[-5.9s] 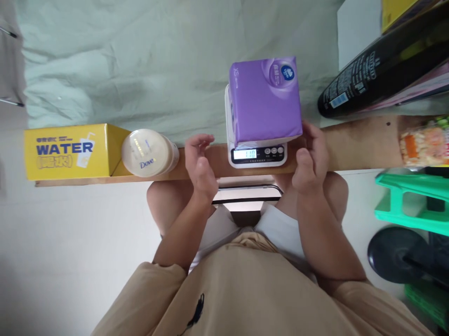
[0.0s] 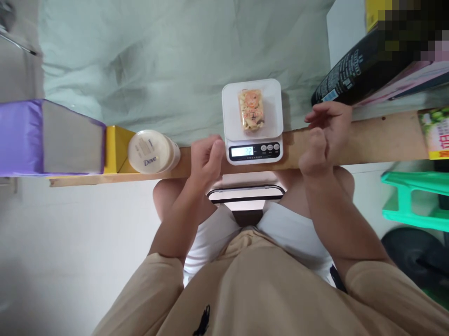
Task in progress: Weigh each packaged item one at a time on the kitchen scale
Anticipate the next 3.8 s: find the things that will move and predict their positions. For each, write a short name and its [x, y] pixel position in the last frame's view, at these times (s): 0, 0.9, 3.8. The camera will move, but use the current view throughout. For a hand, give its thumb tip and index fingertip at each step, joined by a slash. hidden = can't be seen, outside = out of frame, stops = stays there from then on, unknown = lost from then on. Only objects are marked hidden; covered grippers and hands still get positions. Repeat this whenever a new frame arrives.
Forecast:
clear-wrapped pastry snack: [251, 109] [251, 109] [115, 157]
left hand: [220, 139]/[221, 161] [213, 133]/[224, 131] unknown
right hand: [311, 135]/[309, 114] [283, 134]/[281, 117] [129, 188]/[122, 163]

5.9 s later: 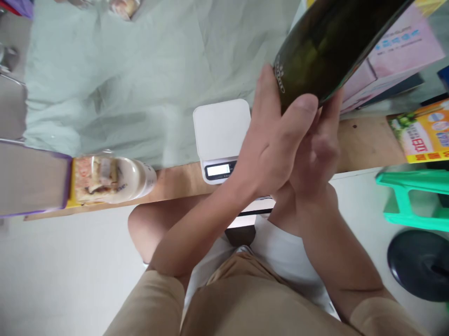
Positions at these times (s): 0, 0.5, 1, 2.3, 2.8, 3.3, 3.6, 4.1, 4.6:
dark green pump bottle: [333, 45] [184, 81] [211, 96] [211, 96] [211, 96] [211, 96] [211, 96] [213, 107] [187, 142]
left hand: [175, 126]/[233, 92] [144, 123]/[204, 105] [173, 148]/[172, 109] [169, 157]/[185, 148] [170, 156]/[183, 148] [173, 155]/[188, 148] [205, 157]/[195, 125] [213, 153]/[211, 101] [194, 195]/[168, 127]

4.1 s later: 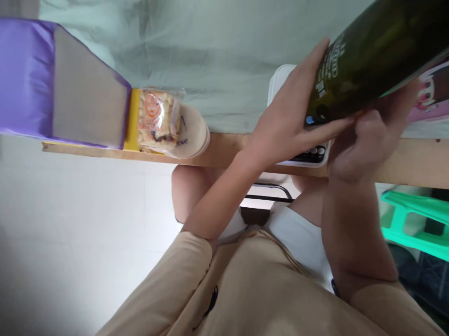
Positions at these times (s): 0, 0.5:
dark green pump bottle: [375, 58] [359, 95]
left hand: [354, 122]/[344, 52] [289, 166]/[302, 71]
right hand: [362, 120]/[398, 66] [293, 167]/[316, 109]

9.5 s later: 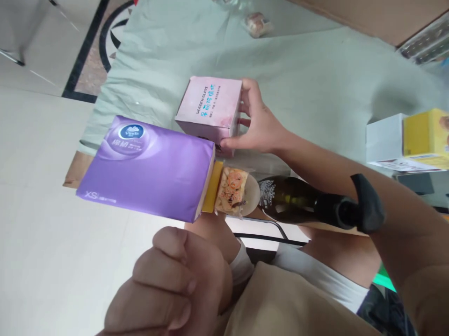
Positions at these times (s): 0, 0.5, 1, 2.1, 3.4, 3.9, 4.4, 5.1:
yellow soap packet: hidden hidden hidden outside [448, 206] [358, 182] [370, 187] [370, 187]
right hand: [220, 147]/[225, 88] [233, 153]/[225, 93] [228, 154]/[224, 91] outside unknown

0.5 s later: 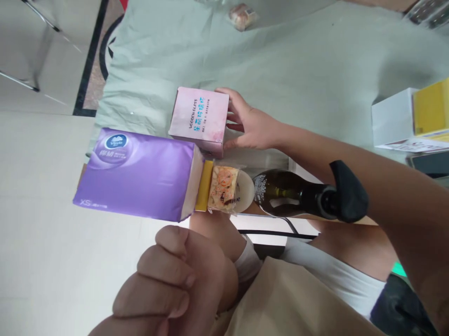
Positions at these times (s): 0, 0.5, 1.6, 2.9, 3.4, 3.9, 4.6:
pink glass cup box: [200, 118] [190, 116] stops
yellow soap packet: hidden hidden outside outside [355, 169] [366, 173] [366, 173]
left hand: [116, 329]/outside [160, 308]/outside outside outside/[445, 178] [382, 191]/[346, 160] [348, 208]/[350, 175] [331, 189]/[313, 161]
right hand: [221, 152]/[207, 93] [218, 153]/[207, 90] outside unknown

